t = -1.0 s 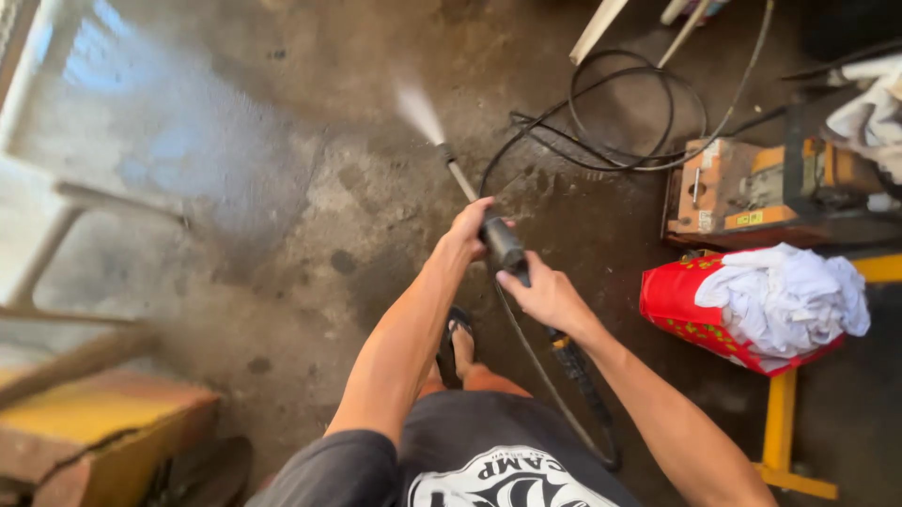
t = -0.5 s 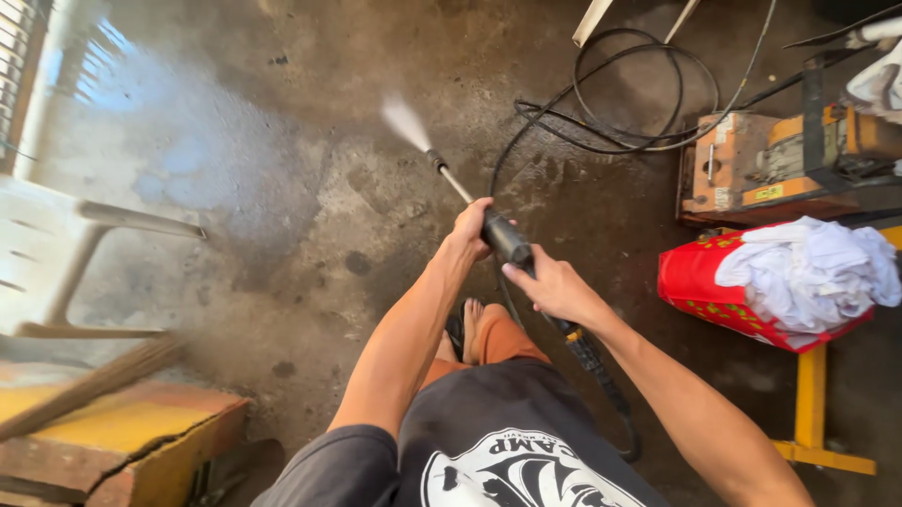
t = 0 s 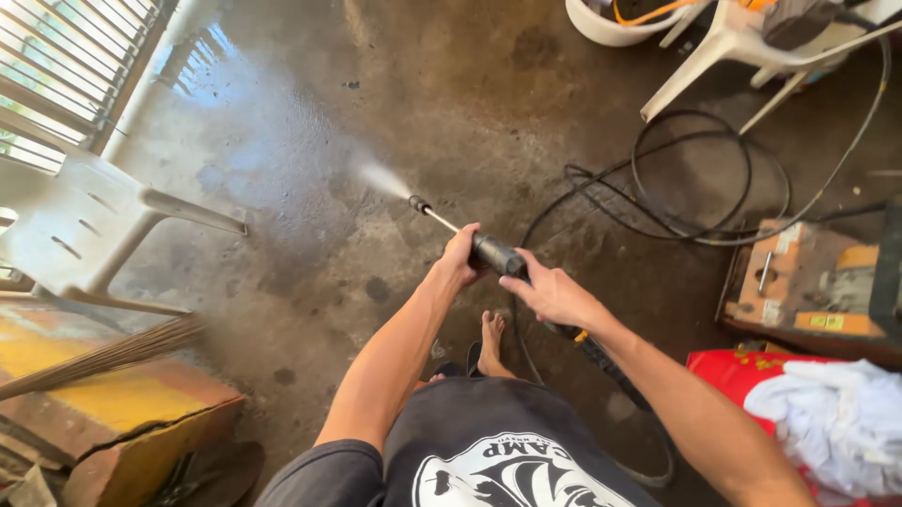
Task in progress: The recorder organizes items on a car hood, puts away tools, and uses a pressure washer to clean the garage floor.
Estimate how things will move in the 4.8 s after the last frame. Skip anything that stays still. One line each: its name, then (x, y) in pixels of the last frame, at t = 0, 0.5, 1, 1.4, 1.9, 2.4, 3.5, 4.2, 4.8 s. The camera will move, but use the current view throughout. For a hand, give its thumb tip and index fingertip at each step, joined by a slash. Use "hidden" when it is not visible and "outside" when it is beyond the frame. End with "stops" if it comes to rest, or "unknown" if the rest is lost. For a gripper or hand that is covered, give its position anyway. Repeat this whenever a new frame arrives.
black pressure washer spray gun: (495, 253) (610, 201) (589, 152) (573, 64) outside outside outside outside outside
left hand: (475, 223)/(482, 236) (612, 170)/(598, 170) (575, 124)/(563, 119) (565, 42)/(555, 41) outside outside outside outside outside
right hand: (501, 282)/(510, 251) (612, 215)/(628, 206) (590, 169)/(599, 147) (569, 75)/(578, 70) outside outside outside outside outside

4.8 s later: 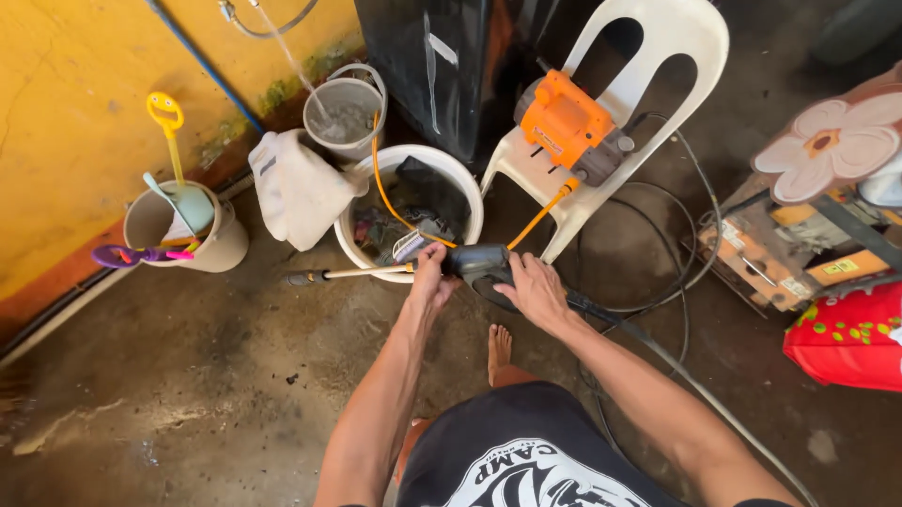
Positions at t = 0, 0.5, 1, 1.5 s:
black pressure washer spray gun: (475, 261) (483, 181) (490, 143) (504, 151)
left hand: (440, 246)/(439, 243) (454, 200)/(445, 183) (451, 155)/(454, 154) (497, 160)/(499, 157)
right hand: (496, 281)/(511, 252) (510, 196)/(521, 179) (521, 163)/(523, 148) (528, 166)/(529, 150)

